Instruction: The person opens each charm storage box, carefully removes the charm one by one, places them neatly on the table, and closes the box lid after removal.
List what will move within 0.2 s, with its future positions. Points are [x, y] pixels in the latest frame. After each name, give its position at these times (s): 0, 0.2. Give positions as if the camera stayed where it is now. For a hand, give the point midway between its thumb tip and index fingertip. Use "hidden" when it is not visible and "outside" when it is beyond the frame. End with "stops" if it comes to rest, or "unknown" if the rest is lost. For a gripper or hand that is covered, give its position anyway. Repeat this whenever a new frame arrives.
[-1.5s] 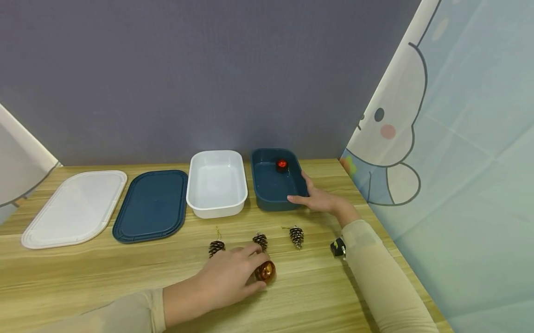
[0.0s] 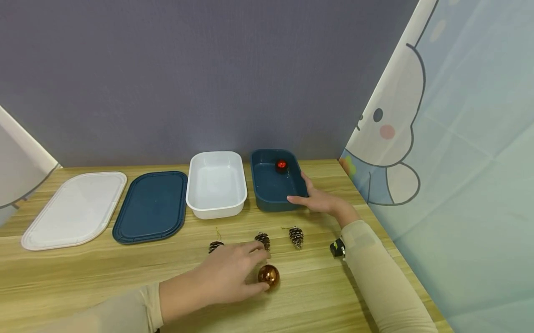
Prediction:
left hand: [268, 275] [270, 253]

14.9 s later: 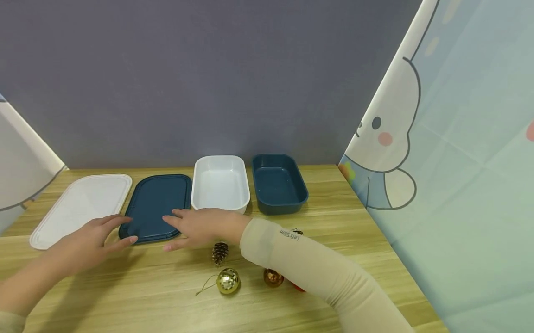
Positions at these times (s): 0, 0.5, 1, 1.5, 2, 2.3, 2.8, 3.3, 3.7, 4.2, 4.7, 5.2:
dark blue box lid: [157, 208] [157, 208] [157, 208] [156, 212] [156, 212] [156, 211] [154, 208] [150, 207] [142, 202] [136, 192] [146, 181] [172, 176]

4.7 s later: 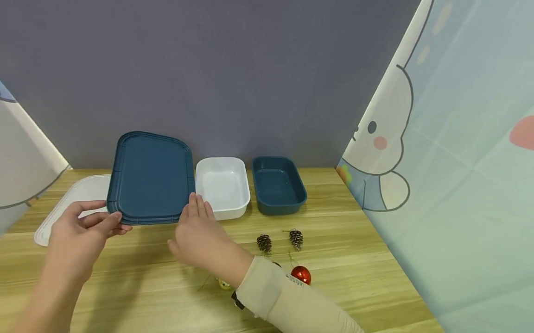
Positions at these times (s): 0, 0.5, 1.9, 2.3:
dark blue box lid: [151, 179] [176, 175] [203, 165] hidden
left hand: [107, 212] [135, 205] [207, 210] unknown
right hand: [172, 228] [184, 212] [226, 184] unknown

